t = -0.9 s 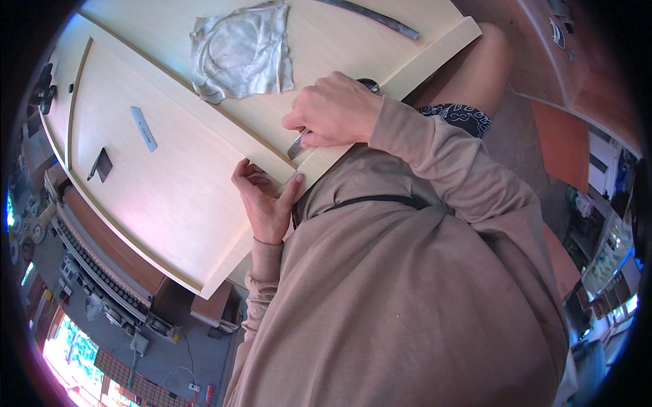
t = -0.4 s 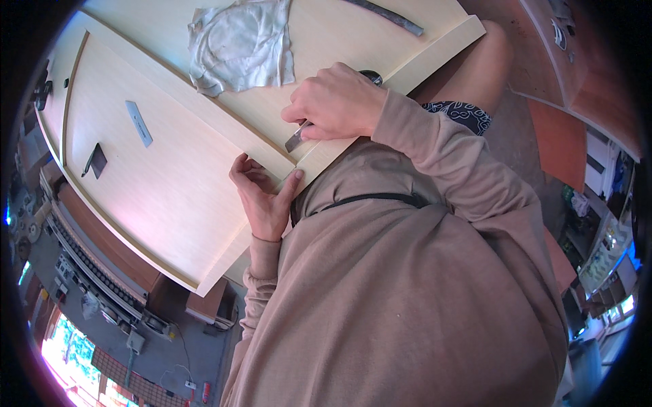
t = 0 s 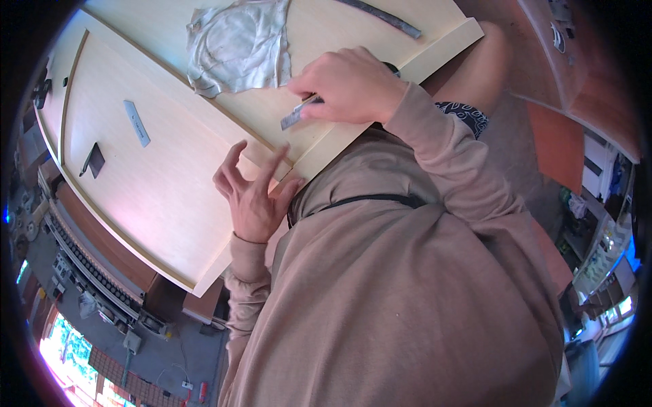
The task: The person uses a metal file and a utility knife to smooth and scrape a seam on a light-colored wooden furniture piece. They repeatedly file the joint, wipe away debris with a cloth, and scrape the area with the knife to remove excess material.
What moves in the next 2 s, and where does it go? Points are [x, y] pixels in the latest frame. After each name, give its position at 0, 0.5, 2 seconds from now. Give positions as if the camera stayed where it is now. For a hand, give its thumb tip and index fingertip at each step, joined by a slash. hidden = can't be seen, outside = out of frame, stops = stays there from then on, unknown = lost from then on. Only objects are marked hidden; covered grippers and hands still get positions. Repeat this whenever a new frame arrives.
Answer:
utility knife: [303, 109] [327, 91] [385, 75]
left hand: [296, 181]/[275, 147] [296, 183]/[294, 154] [257, 206]/[262, 197]
right hand: [307, 110]/[315, 93] [329, 91]/[345, 73] [385, 79]/[398, 63]

